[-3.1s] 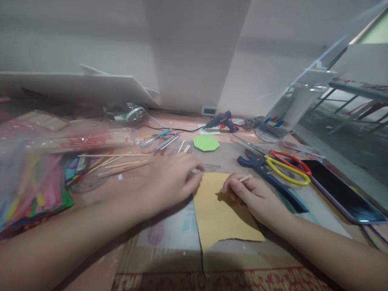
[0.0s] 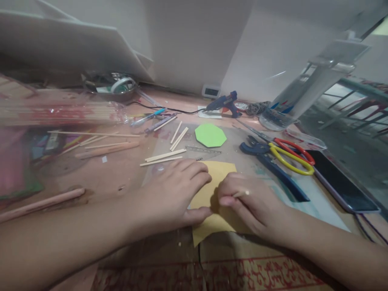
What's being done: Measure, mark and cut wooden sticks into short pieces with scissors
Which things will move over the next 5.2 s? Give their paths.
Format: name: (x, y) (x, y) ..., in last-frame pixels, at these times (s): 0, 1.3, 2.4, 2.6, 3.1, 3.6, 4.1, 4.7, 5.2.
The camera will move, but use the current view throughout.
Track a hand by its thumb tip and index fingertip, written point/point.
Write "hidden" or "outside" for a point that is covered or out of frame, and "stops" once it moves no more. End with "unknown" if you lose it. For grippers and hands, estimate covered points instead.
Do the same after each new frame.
short wooden stick: (239, 194) (233, 173) (231, 188) (243, 175) (247, 189) (240, 200) (237, 189) (234, 206) (233, 175)
left hand: (211, 212)/(209, 186) (219, 206)/(211, 186) (214, 200)/(209, 201) (211, 205)/(213, 193) (209, 206)/(211, 187) (207, 207)/(211, 187) (207, 206)/(211, 187) (208, 208)/(211, 189) (214, 202)/(210, 191)
right hand: (221, 192)/(220, 201) (233, 158)/(232, 172) (232, 189)/(221, 195) (244, 176)/(232, 159) (229, 188)/(226, 200) (215, 197)/(218, 208) (215, 196)/(220, 208) (215, 196)/(218, 208) (235, 164)/(235, 176)

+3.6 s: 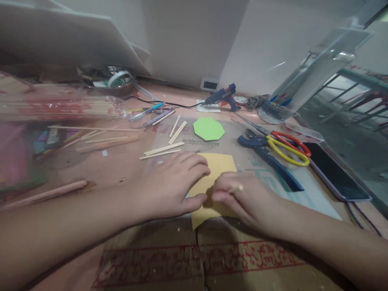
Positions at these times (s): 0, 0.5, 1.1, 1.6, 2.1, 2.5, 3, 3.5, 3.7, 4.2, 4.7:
short wooden stick: (235, 189) (234, 179) (231, 195) (230, 165) (229, 168) (235, 176) (192, 147) (162, 127) stops
short wooden stick: (163, 118) (163, 118) (163, 118) (163, 118) (163, 118) (163, 118) (163, 118) (163, 118) (169, 121) (193, 131) (254, 150)
left hand: (204, 196)/(208, 178) (204, 195)/(208, 178) (205, 196)/(208, 179) (210, 190)/(207, 181) (211, 185)/(203, 186) (209, 178)/(198, 174) (162, 128)/(152, 140) (156, 123)/(154, 131) (156, 124)/(153, 133) (168, 142)/(166, 149) (209, 192)/(208, 184)
right hand: (211, 185)/(214, 196) (211, 184)/(216, 196) (211, 184)/(215, 196) (230, 153)/(230, 166) (228, 161)/(227, 169) (233, 178)/(229, 180) (229, 154)/(224, 151) (227, 163)/(218, 160) (223, 166)/(216, 162) (243, 159)/(232, 149) (243, 147)/(237, 160)

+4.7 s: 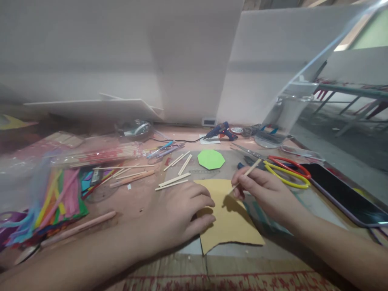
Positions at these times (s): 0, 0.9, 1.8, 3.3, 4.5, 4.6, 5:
short wooden stick: (244, 177) (232, 202) (229, 201) (232, 203) (226, 191) (224, 196) (234, 191)
right hand: (233, 175)/(233, 186) (219, 208)/(219, 216) (219, 207)/(219, 217) (221, 206)/(219, 214) (217, 195)/(211, 180) (217, 199)/(210, 177) (220, 194)/(222, 209)

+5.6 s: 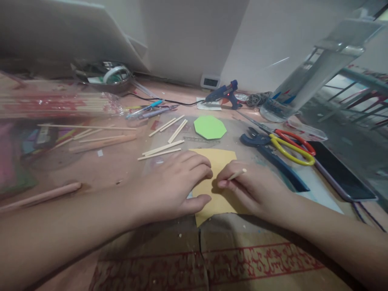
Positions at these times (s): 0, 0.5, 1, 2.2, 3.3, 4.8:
short wooden stick: (235, 175) (234, 176) (232, 182) (243, 171) (233, 162) (163, 115)
left hand: (208, 198)/(209, 182) (207, 197)/(209, 181) (207, 198)/(209, 183) (212, 186)/(206, 193) (213, 181)/(209, 183) (156, 121)/(159, 123)
right hand: (223, 182)/(219, 189) (220, 184)/(218, 190) (219, 188)/(218, 196) (229, 171)/(228, 177) (231, 163)/(225, 166) (221, 174)/(209, 175)

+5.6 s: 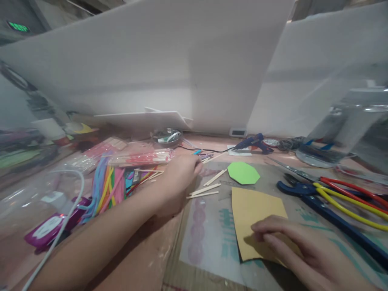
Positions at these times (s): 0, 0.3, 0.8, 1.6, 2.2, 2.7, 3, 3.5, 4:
short wooden stick: (207, 160) (284, 228) (282, 206) (279, 226) (279, 223) (277, 222) (277, 223) (275, 213) (276, 199)
left hand: (205, 167)/(203, 175) (255, 243)/(257, 250) (251, 261)/(248, 226) (249, 252)/(245, 220) (249, 253)/(246, 220) (249, 252)/(246, 221) (248, 250)/(246, 220) (249, 250)/(247, 220) (247, 249)/(245, 217)
right hand: (261, 238)/(250, 236) (277, 227)/(255, 218) (275, 200)/(275, 209) (263, 231)/(260, 238) (260, 226)/(259, 234) (260, 231)/(259, 239) (261, 230)/(259, 237) (259, 223)/(259, 232) (271, 189)/(264, 183)

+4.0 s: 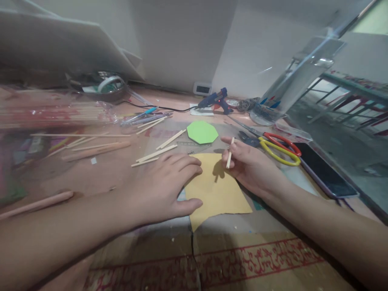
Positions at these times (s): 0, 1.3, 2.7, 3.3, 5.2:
short wooden stick: (230, 153) (230, 162) (225, 177) (222, 186) hidden
right hand: (228, 143)/(222, 139) (216, 166)/(221, 173) (214, 183)/(210, 193) (212, 181)/(209, 191) unknown

